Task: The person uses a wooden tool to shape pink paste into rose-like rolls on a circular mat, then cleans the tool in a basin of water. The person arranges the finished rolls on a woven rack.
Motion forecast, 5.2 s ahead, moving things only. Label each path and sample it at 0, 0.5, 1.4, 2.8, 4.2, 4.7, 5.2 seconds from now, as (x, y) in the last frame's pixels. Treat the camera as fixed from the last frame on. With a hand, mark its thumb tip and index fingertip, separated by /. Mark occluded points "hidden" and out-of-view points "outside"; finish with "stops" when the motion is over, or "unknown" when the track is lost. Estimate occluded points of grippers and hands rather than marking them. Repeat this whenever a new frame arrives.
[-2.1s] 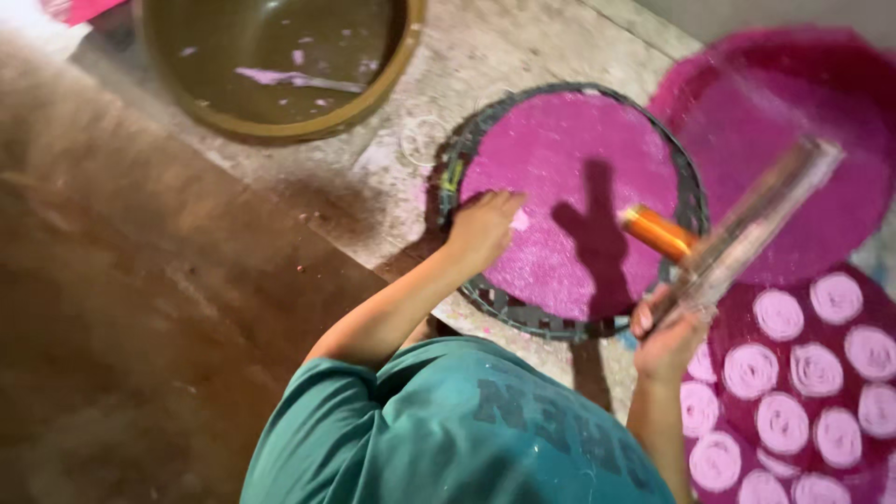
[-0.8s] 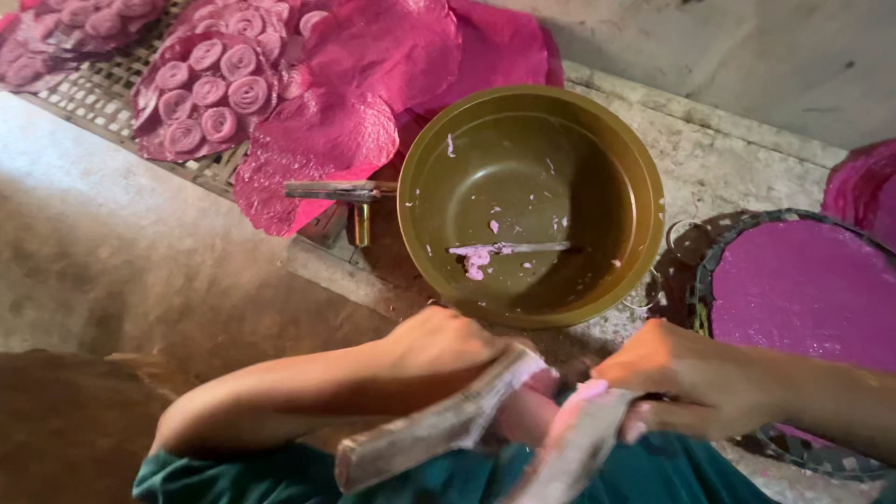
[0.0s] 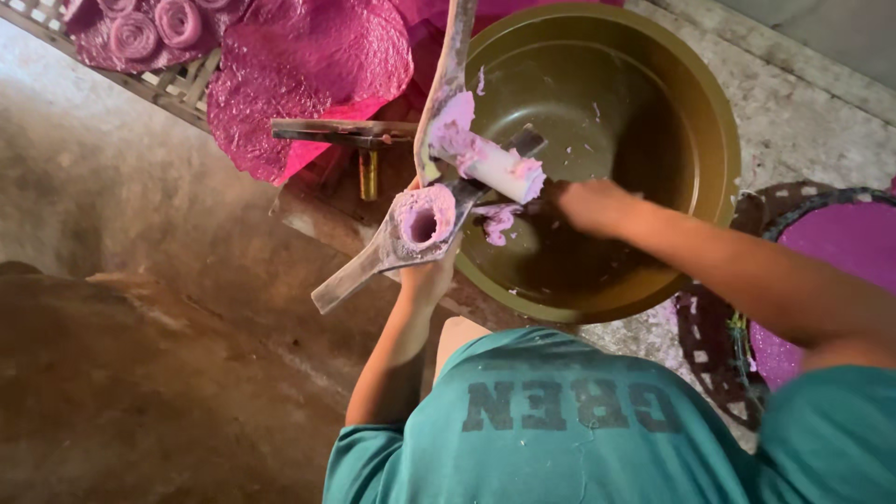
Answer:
wooden paste press with orange nozzle: (437, 189) (446, 188) (501, 201) (492, 158) (456, 164) (467, 143) (499, 108)
paste-smeared metal knife: (539, 204) (582, 204) (552, 219) (533, 184) (644, 52) (596, 81) (579, 132)
left hand: (454, 229)/(445, 209) (469, 230)/(463, 212) (510, 213)/(501, 197) (481, 172)/(480, 115) (451, 247)/(460, 204) (490, 220)/(495, 172) (540, 181)/(535, 175)
right hand: (566, 213)/(557, 203) (613, 216)/(591, 209) (587, 232)/(587, 224) (572, 197)/(571, 166) (726, 64)/(696, 24) (646, 112)/(624, 79) (584, 153)/(572, 128)

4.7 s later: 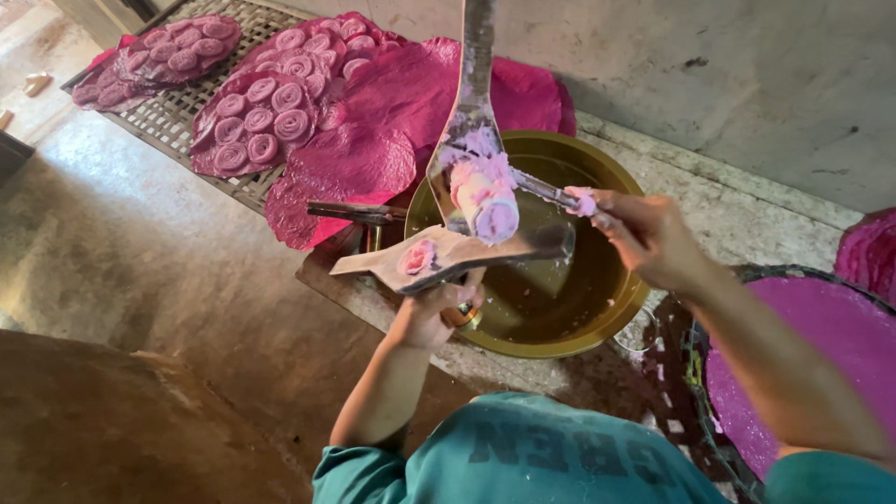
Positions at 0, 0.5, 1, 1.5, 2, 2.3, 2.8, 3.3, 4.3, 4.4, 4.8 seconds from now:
wooden paste press with orange nozzle: (451, 231) (481, 210) (490, 215) (456, 213) (463, 225) (478, 243) (419, 250) (443, 270) (438, 245) (426, 241) (456, 261)
paste-smeared metal knife: (557, 196) (551, 234) (547, 240) (564, 234) (551, 263) (539, 277) (559, 260) (567, 280) (574, 297) (601, 259) (557, 292)
left hand: (465, 291)/(473, 255) (513, 268)/(510, 263) (515, 270)/(508, 262) (481, 272)/(480, 241) (484, 271)/(480, 256) (460, 253)/(446, 230) (421, 291)/(416, 260) (437, 312)/(440, 272) (440, 272)/(433, 232) (433, 280)/(429, 242) (442, 310)/(443, 274)
right hand: (598, 220)/(579, 195) (555, 251)/(545, 231) (552, 251)/(545, 233) (577, 256)/(563, 236) (564, 281)/(551, 269) (591, 293)/(571, 278) (617, 275)/(589, 253) (614, 283)/(582, 275) (658, 306)/(630, 298) (673, 275)/(646, 263) (581, 302)/(561, 288)

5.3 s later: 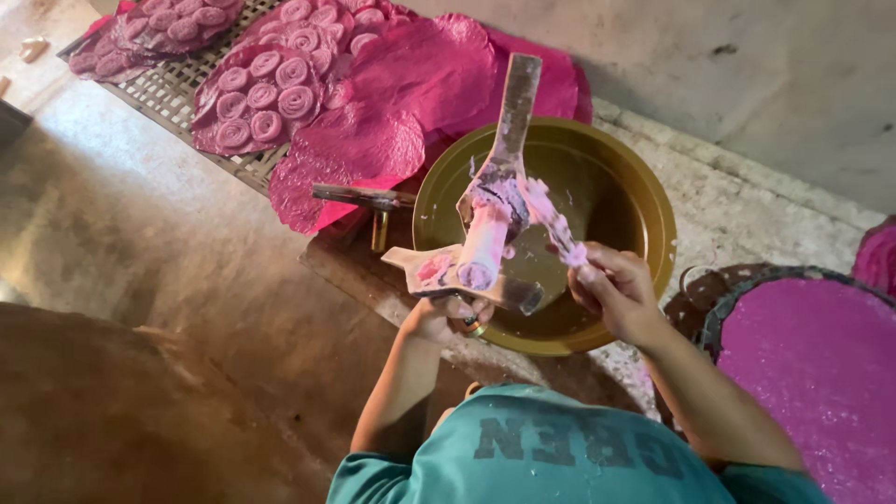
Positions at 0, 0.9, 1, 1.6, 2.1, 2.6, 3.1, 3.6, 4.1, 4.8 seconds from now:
wooden paste press with orange nozzle: (473, 245) (471, 252) (472, 251) (458, 245) (450, 272) (468, 245) (469, 239) (440, 232) (432, 224) (412, 220)
paste-smeared metal knife: (557, 231) (588, 260) (585, 257) (579, 256) (539, 264) (509, 261) (478, 242) (463, 229) (459, 217) (463, 236)
left hand: (462, 314)/(477, 294) (464, 311)/(470, 282) (467, 313)/(472, 282) (446, 312)/(460, 266) (432, 330)/(436, 294) (486, 271)/(464, 233) (483, 264)/(458, 222) (461, 255)/(436, 229) (457, 248)/(431, 226) (438, 247)/(419, 224)
right hand: (577, 277)/(560, 272) (627, 280)/(614, 255) (625, 284)/(614, 258) (601, 287)/(584, 265) (570, 287)/(558, 296) (561, 304)/(537, 271) (525, 277)/(513, 301) (508, 273)/(497, 274) (508, 266)/(503, 254) (499, 276)/(487, 289)

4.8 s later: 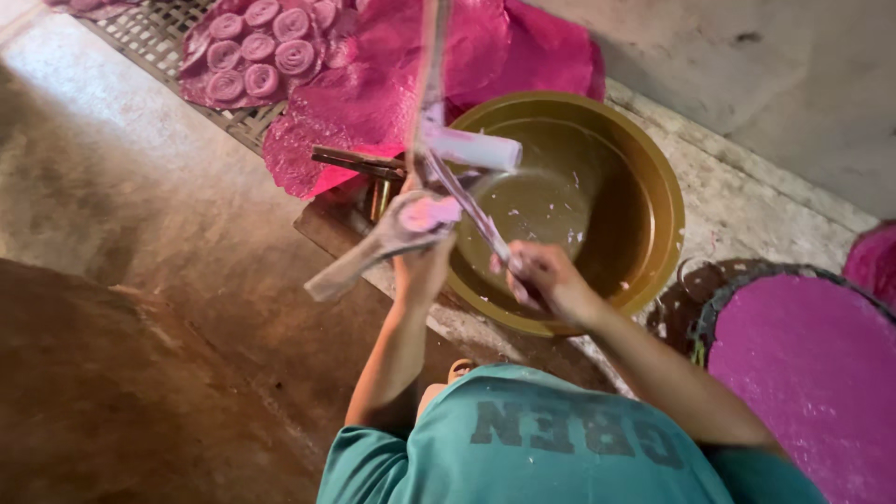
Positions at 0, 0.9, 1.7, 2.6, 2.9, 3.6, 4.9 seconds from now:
wooden paste press with orange nozzle: (424, 193) (438, 179) (444, 178) (458, 180) (474, 202) (478, 214) (885, 398)
paste-smeared metal knife: (476, 214) (526, 189) (535, 227) (526, 240) (515, 224) hidden (552, 225)
left hand: (449, 224)/(431, 198) (471, 204)/(461, 173) (480, 217)/(474, 182) (462, 198)/(449, 165) (479, 223)/(475, 192) (455, 264)/(452, 247) (835, 400)/outside
right hand: (510, 257)/(496, 270) (566, 243)/(556, 211) (561, 262)/(547, 247) (557, 267)/(539, 242) (556, 239)/(550, 224) (569, 266)/(570, 224) outside/(839, 476)

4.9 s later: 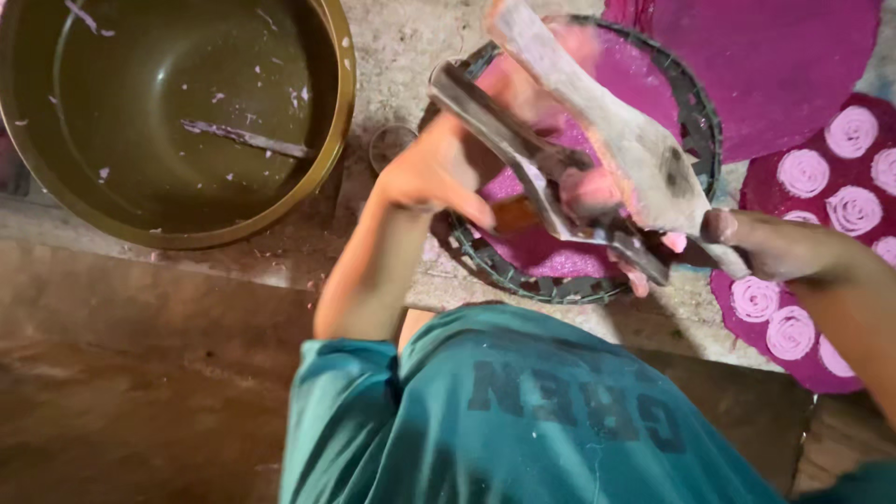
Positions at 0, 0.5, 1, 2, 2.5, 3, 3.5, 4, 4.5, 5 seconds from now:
wooden paste press with orange nozzle: (602, 168) (569, 172) (554, 169) (556, 155) (615, 151) (668, 141) (706, 158) (724, 177) (716, 169) (587, 113)
left hand: (492, 226)/(542, 75) (439, 83)/(457, 98) (399, 69)/(438, 85) (392, 39)/(435, 59) (468, 43)/(512, 60) (569, 181)/(574, 150) (519, 158)/(523, 142) (492, 170)/(501, 154) (470, 173)/(494, 165) (446, 1)/(481, 33)
right hand: (697, 234)/(633, 248) (636, 199)/(620, 243) (624, 199)/(613, 241) (620, 184)/(607, 217) (682, 186)/(678, 227) (747, 186)/(691, 218) (770, 224)/(700, 219) (779, 249)/(697, 214) (767, 243)/(691, 218) (642, 133)/(636, 185)

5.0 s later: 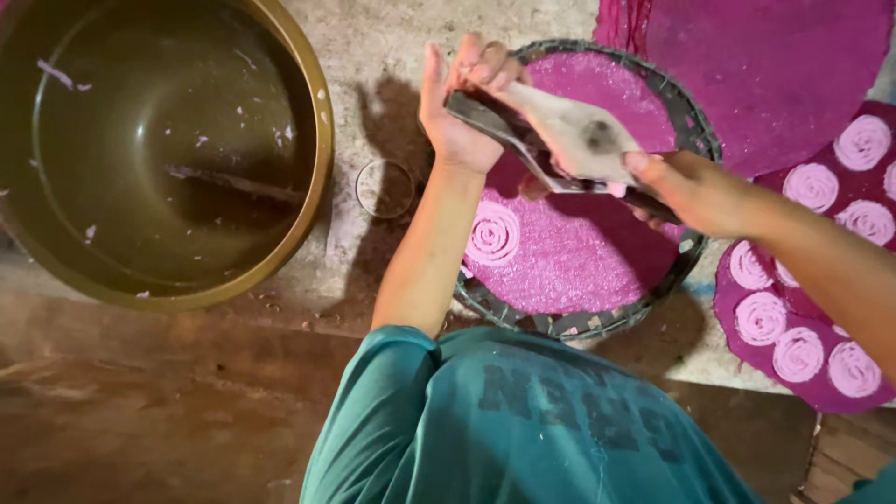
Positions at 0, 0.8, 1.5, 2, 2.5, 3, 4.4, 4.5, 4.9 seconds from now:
wooden paste press with orange nozzle: (574, 143) (577, 123) (544, 130) (555, 109) (613, 105) (617, 82) (697, 158) (642, 174) (578, 191)
left hand: (424, 44)/(460, 73) (420, 38)/(461, 60) (384, 29)/(427, 58) (408, 9)/(443, 34) (470, 12)/(501, 35) (550, 124)/(565, 86) (495, 170)/(502, 128) (536, 143)/(544, 105) (487, 97)/(501, 129)
right hand: (634, 159)/(632, 208) (632, 137)/(642, 166) (606, 149)/(613, 190) (612, 126)/(615, 153) (672, 124)/(674, 145) (671, 106)/(667, 136) (752, 208)/(695, 230) (703, 218)/(666, 248) (627, 214)/(625, 229)

